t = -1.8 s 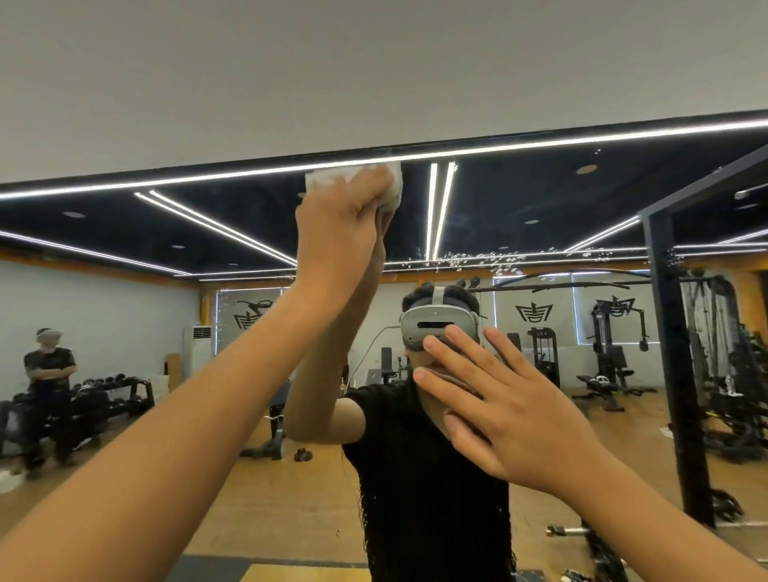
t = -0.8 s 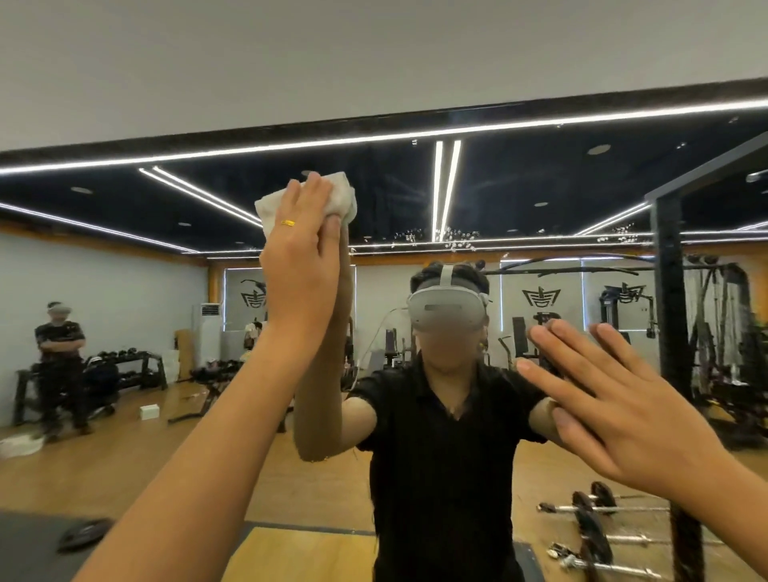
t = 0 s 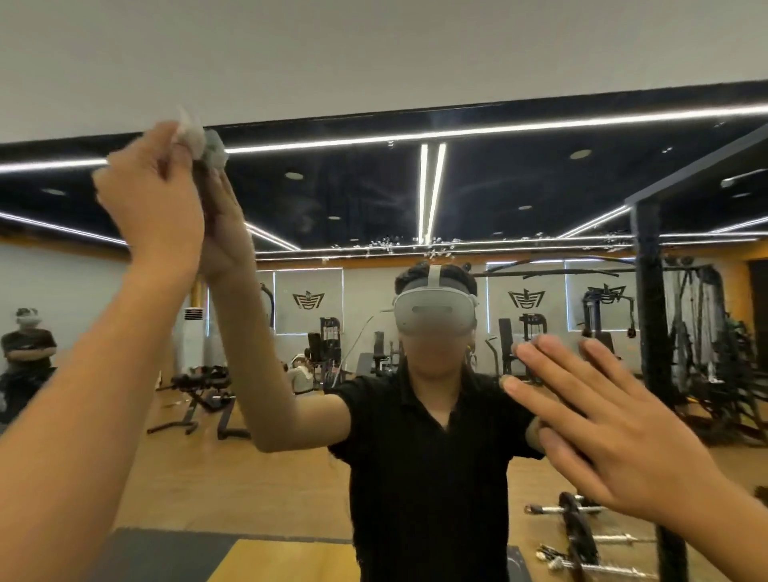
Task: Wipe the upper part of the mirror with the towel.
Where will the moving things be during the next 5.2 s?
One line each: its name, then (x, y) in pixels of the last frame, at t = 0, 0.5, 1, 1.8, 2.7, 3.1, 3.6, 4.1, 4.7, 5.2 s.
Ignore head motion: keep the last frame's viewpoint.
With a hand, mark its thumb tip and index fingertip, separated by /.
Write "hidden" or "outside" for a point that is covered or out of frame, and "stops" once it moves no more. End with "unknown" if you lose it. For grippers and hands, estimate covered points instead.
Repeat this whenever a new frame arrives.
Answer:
white folded towel: (184, 137) (346, 126) (357, 125) (373, 120) (386, 204) (386, 221) (388, 226) (391, 219) (419, 135) (441, 97)
left hand: (180, 131)/(194, 130) (344, 126)/(357, 106) (369, 125)/(381, 124) (385, 123)/(400, 114) (414, 216)/(419, 189) (410, 241)/(416, 210) (405, 256)/(415, 215) (411, 243)/(410, 198) (439, 137)/(436, 137) (447, 101)/(451, 97)
right hand: (540, 424)/(510, 367) (541, 425)/(511, 371) (541, 422)/(513, 369) (542, 422)/(512, 370) (542, 421)/(512, 371) (542, 420)/(513, 370) (545, 426)/(514, 374) (669, 396)/(630, 336) stops

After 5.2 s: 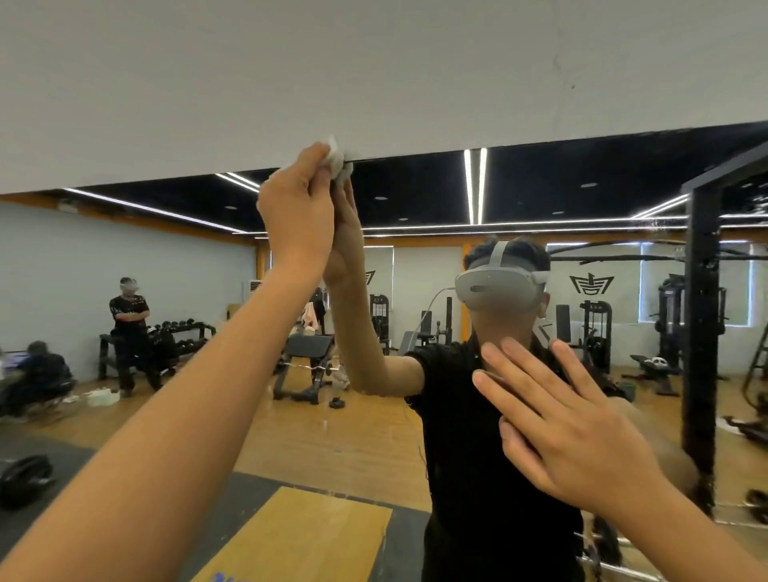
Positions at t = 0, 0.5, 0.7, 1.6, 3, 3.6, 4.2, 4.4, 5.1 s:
white folded towel: (322, 160) (281, 183) (293, 216) (387, 219) (386, 217) (380, 217) (389, 255) (393, 212) (384, 247)
left hand: (324, 164)/(335, 157) (283, 190)/(288, 174) (317, 225)/(323, 212) (400, 239)/(404, 208) (398, 236)/(409, 204) (341, 363)/(335, 314) stops
right hand: (506, 418)/(484, 364) (505, 416)/(482, 363) (505, 417)/(482, 364) (504, 415)/(482, 363) (432, 263)/(419, 206) (385, 242)/(388, 198) (404, 279)/(403, 248) (396, 219)/(408, 187) (386, 271)/(396, 235)

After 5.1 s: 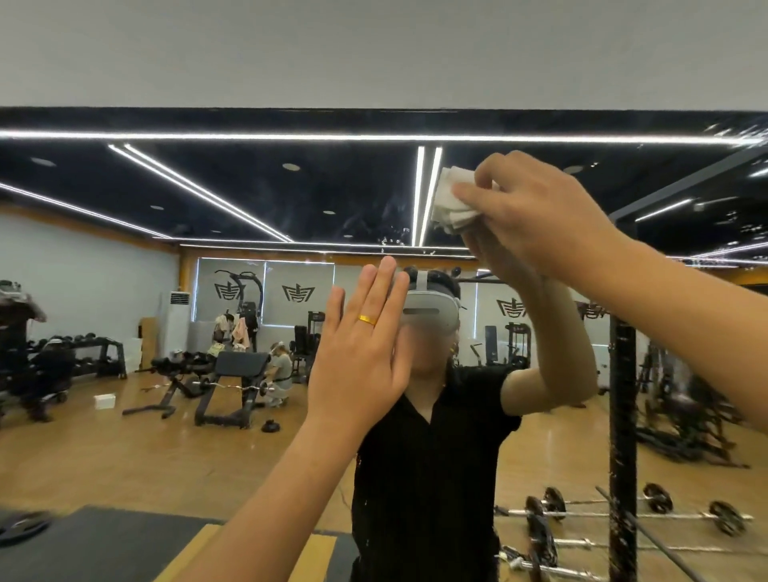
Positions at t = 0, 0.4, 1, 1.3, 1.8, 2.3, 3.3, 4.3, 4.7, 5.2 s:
white folded towel: (464, 196) (468, 210) (514, 178) (516, 176) (519, 179) (519, 173) (545, 198) (551, 174) (636, 142) (382, 205)
left hand: (403, 325)/(394, 271) (402, 326)/(395, 273) (402, 328)/(394, 274) (402, 328)/(394, 275) (403, 328)/(394, 275) (403, 329)/(395, 277) (402, 330)/(395, 276) (406, 327)/(397, 272) (496, 365)/(492, 308) (493, 368)/(485, 330)
right hand: (472, 218)/(472, 187) (476, 227)/(479, 197) (504, 205)/(504, 181) (498, 200)/(499, 181) (518, 204)/(500, 188) (504, 196)/(503, 179) (533, 226)/(524, 203) (528, 203)/(519, 184) (630, 137)/(616, 132) (386, 258)/(355, 243)

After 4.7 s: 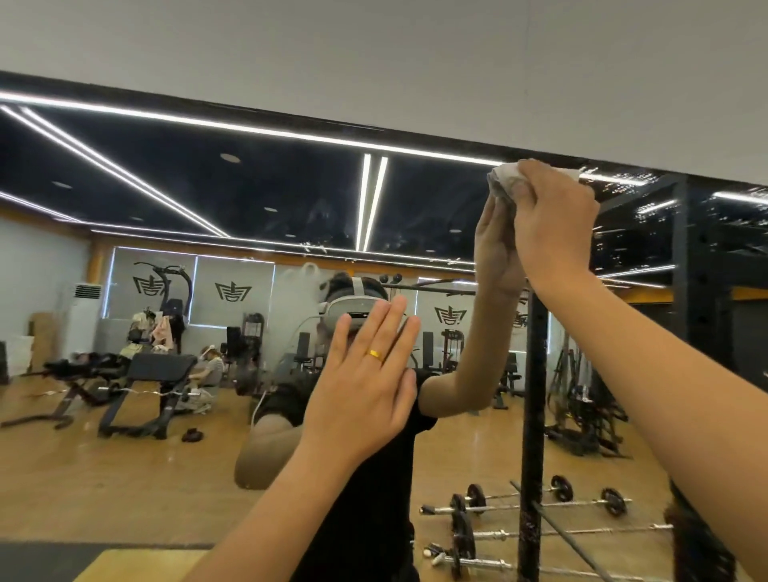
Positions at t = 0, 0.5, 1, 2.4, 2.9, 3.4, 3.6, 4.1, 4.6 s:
white folded towel: (528, 179) (306, 212) (283, 218) (586, 208) (603, 245) (599, 239) (579, 186) (582, 232) (507, 208)
left hand: (408, 368)/(407, 315) (405, 371)/(402, 336) (353, 395)/(345, 338) (489, 369)/(468, 311) stops
right hand: (522, 174)/(515, 168) (309, 263)/(277, 246) (286, 264)/(256, 255) (577, 227)/(556, 213) (583, 270)/(569, 250) (576, 246)/(569, 231) (594, 186)/(573, 172) (574, 252)/(566, 230) (498, 238)/(502, 212)

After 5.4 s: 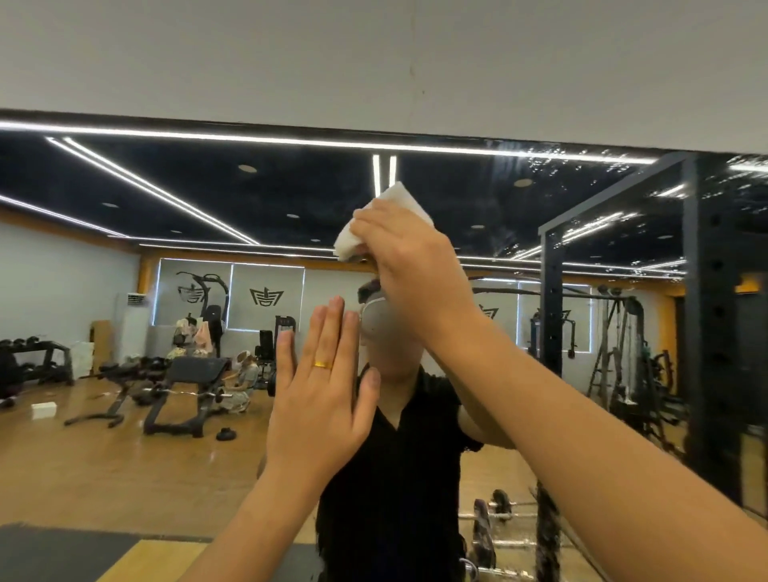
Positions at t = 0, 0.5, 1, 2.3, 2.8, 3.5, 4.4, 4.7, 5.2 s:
white folded towel: (382, 220) (501, 163) (522, 159) (546, 197) (501, 206) (586, 238) (589, 233) (583, 165) (508, 215)
left hand: (368, 370)/(344, 311) (370, 372)/(346, 310) (424, 374)/(405, 313) (426, 374)/(407, 314) (425, 374)/(406, 314) (423, 375)/(403, 315) (515, 370)/(492, 309) stops
right hand: (369, 263)/(358, 232) (520, 178)/(496, 166) (523, 167)/(512, 152) (540, 210)/(541, 181) (494, 219)/(496, 197) (576, 265)/(571, 231) (578, 265)/(569, 236) (584, 173)/(567, 159) (506, 254)/(483, 233)

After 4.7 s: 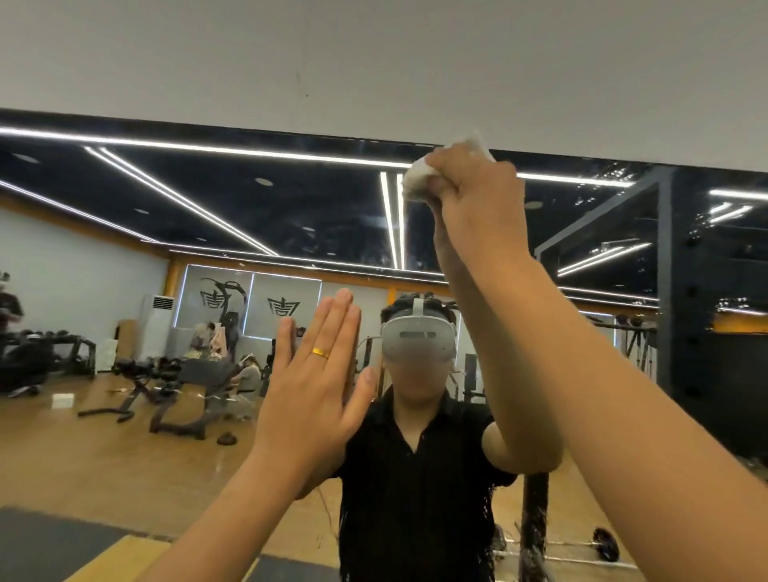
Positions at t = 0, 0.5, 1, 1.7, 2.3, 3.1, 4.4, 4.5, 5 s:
white folded towel: (442, 167) (366, 212) (390, 195) (293, 201) (491, 192) (477, 164) (477, 251) (479, 221) (511, 245)
left hand: (368, 365)/(350, 304) (368, 366)/(350, 306) (367, 365)/(348, 305) (368, 363)/(350, 304) (367, 368)/(351, 306) (368, 365)/(350, 305) (365, 371)/(349, 308) (365, 372)/(348, 307) (412, 370)/(400, 298)
right hand: (439, 174)/(430, 161) (368, 251)/(341, 228) (386, 229)/(366, 204) (298, 238)/(274, 218) (484, 210)/(473, 193) (462, 171)/(456, 163) (466, 285)/(462, 242) (472, 241)/(472, 205) (505, 272)/(511, 239)

